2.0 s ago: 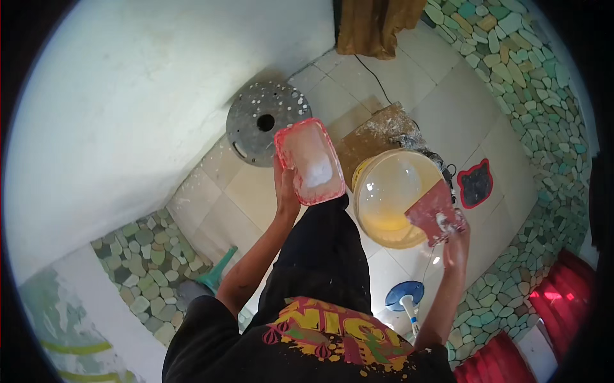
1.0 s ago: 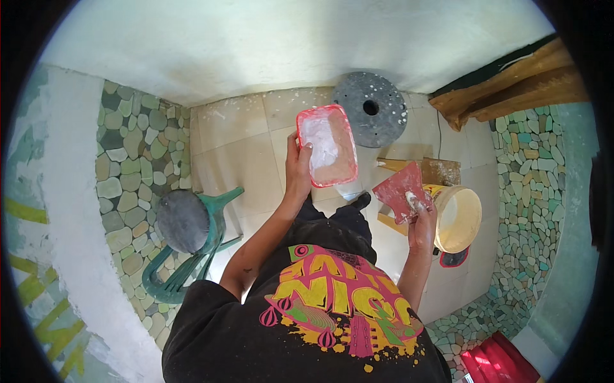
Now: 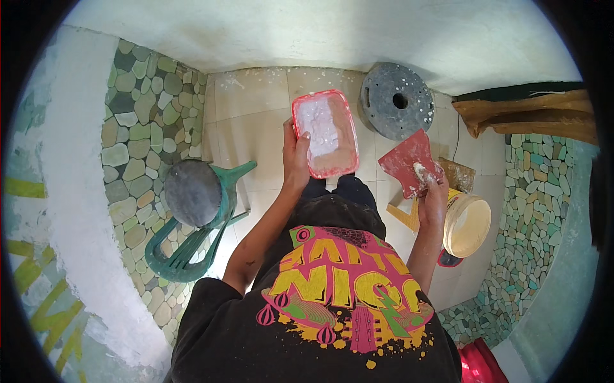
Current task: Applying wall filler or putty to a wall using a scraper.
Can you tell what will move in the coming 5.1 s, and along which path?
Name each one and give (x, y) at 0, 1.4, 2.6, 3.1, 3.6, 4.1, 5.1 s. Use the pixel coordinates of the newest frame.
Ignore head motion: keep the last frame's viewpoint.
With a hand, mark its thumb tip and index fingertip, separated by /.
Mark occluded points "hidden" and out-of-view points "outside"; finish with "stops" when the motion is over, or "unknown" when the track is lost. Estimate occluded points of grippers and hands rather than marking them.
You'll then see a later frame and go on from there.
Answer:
red plastic tray of filler: (325, 133) (338, 116) (353, 124) (357, 136) (363, 133) (363, 137) (355, 140)
red plastic scraper: (410, 164) (415, 125) (355, 123) (356, 128) (357, 126) (355, 125) (361, 122)
left hand: (306, 135)/(302, 117) (317, 115)/(305, 99) (336, 125)/(321, 106) (345, 136)/(329, 112) (347, 132)/(336, 110) (347, 131)/(337, 109) (311, 117)/(351, 106)
right hand: (421, 168)/(423, 159) (430, 138)/(437, 119) (363, 139)/(364, 116) (361, 142)/(364, 135) (360, 141)/(360, 123) (360, 139)/(362, 126) (364, 140)/(365, 123)

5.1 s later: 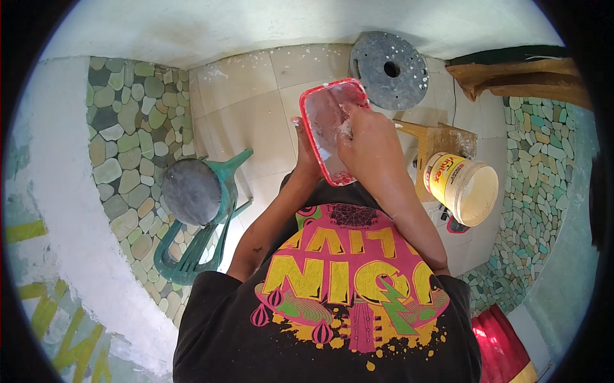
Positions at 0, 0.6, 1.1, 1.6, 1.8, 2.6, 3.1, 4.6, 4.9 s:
red plastic scraper: (340, 113) (347, 113) (353, 112) (328, 135) (336, 127) (351, 117) (331, 129) (335, 125) (332, 123)
left hand: (289, 115)/(332, 94) (298, 118)/(336, 95) (300, 119)/(340, 93) (292, 119)/(331, 93) (290, 116)/(331, 91) (294, 116)/(343, 92) (282, 110)/(323, 88) (301, 109)/(343, 97) (301, 109)/(341, 97)
right hand: (344, 130)/(344, 112) (348, 128)/(350, 119) (352, 128)/(354, 120) (335, 148)/(340, 139) (347, 136)/(348, 122) (351, 135)/(354, 120) (342, 158)/(335, 136) (344, 135)/(337, 121) (343, 128)/(337, 114)

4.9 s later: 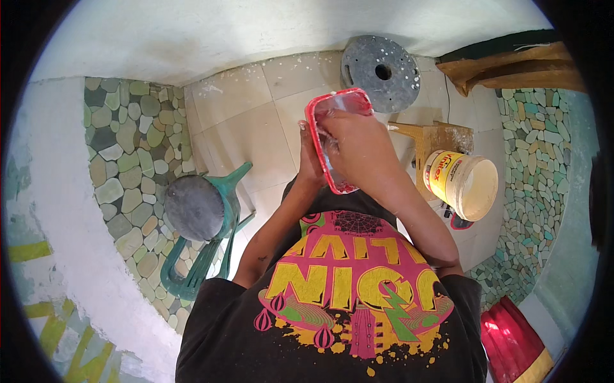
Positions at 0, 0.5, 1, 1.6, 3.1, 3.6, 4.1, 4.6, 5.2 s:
red plastic tray of filler: (342, 139) (334, 141) (328, 137) (334, 135) (333, 126) (331, 133) (330, 129) (332, 131) (335, 133)
red plastic scraper: (326, 132) (325, 141) (331, 131) (344, 119) (331, 131) (335, 120) (332, 116) (327, 129) (337, 122)
left hand: (294, 121)/(333, 105) (295, 124)/(331, 107) (289, 126)/(318, 103) (291, 121)/(324, 99) (290, 115)/(319, 88) (287, 128)/(311, 102) (285, 125)/(313, 97) unknown
right hand: (337, 136)/(330, 123) (339, 150)/(329, 139) (341, 145)/(332, 130) (349, 132)/(349, 119) (347, 139)/(345, 127) (344, 140)/(343, 131) (336, 141)/(337, 131) (334, 146)/(333, 135) (345, 144)/(342, 129)

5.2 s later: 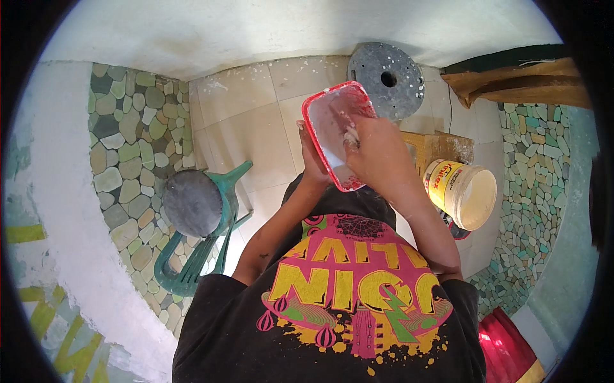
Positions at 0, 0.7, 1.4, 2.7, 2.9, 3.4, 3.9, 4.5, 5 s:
red plastic scraper: (345, 123) (340, 136) (333, 137) (337, 121) (343, 115) (323, 132) (333, 123) (351, 117) (339, 117)
right hand: (352, 145)/(350, 130) (351, 146)/(349, 128) (345, 150)/(339, 131) (347, 143)/(350, 130) (349, 138)/(350, 121) (339, 145)/(337, 125) (343, 141)/(342, 126) (355, 144)/(352, 123) (351, 144)/(350, 131)

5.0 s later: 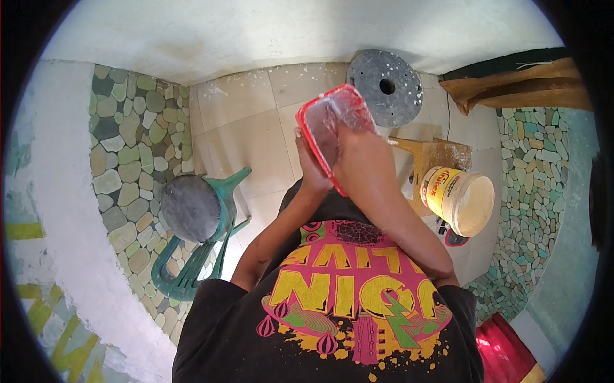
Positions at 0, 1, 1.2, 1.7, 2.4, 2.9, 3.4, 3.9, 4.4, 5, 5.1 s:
red plastic scraper: (335, 124) (343, 130) (340, 136) (331, 149) (345, 121) (331, 131) (338, 128) (335, 129) (329, 136) (334, 127) (319, 136)
left hand: (291, 127)/(325, 102) (286, 132)/(318, 106) (293, 129)/(328, 104) (297, 125)/(329, 105) (297, 119)/(329, 100) (291, 105)/(329, 94) (294, 106)/(331, 92) (292, 114)/(326, 95) (297, 120)/(323, 99) (306, 122)/(323, 100) (296, 122)/(323, 102)
right hand: (346, 151)/(345, 138) (353, 154)/(350, 138) (352, 152)/(351, 142) (347, 161)/(339, 141) (352, 145)/(351, 130) (346, 141)/(343, 125) (350, 143)/(346, 126) (347, 145)/(350, 134) (340, 153)/(337, 135) (339, 146)/(343, 135) (333, 153)/(337, 144)

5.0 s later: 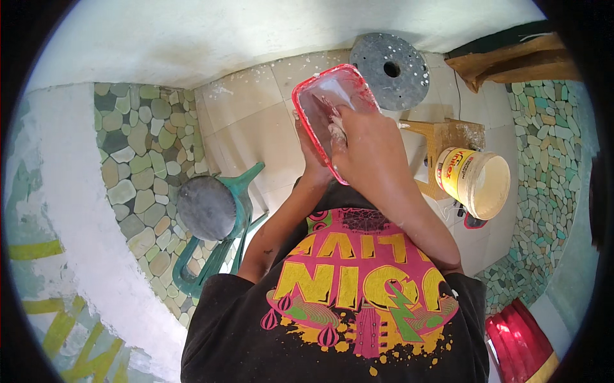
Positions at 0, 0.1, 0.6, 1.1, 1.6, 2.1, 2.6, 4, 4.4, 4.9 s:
red plastic tray of filler: (339, 122) (339, 121) (333, 127) (331, 125) (340, 122) (342, 123) (338, 123) (338, 122) (341, 126) (354, 127)
red plastic scraper: (331, 120) (316, 130) (325, 123) (316, 132) (353, 107) (357, 107) (351, 104) (349, 102) (360, 114) (346, 122)
left hand: (303, 117)/(320, 91) (294, 117)/(321, 93) (306, 126)/(313, 102) (310, 126)/(318, 102) (296, 114)/(325, 89) (299, 115)/(330, 91) (299, 114)/(325, 92) (297, 115)/(322, 92) (301, 120)/(327, 98) (307, 122)/(333, 99)
right hand: (337, 138)/(341, 127) (333, 147)/(336, 136) (338, 143)/(336, 130) (336, 151)/(333, 136) (359, 138)/(355, 120) (360, 133)/(358, 117) (359, 129)/(356, 116) (356, 132)/(354, 118) (366, 139)/(362, 120) (359, 147)/(353, 131)

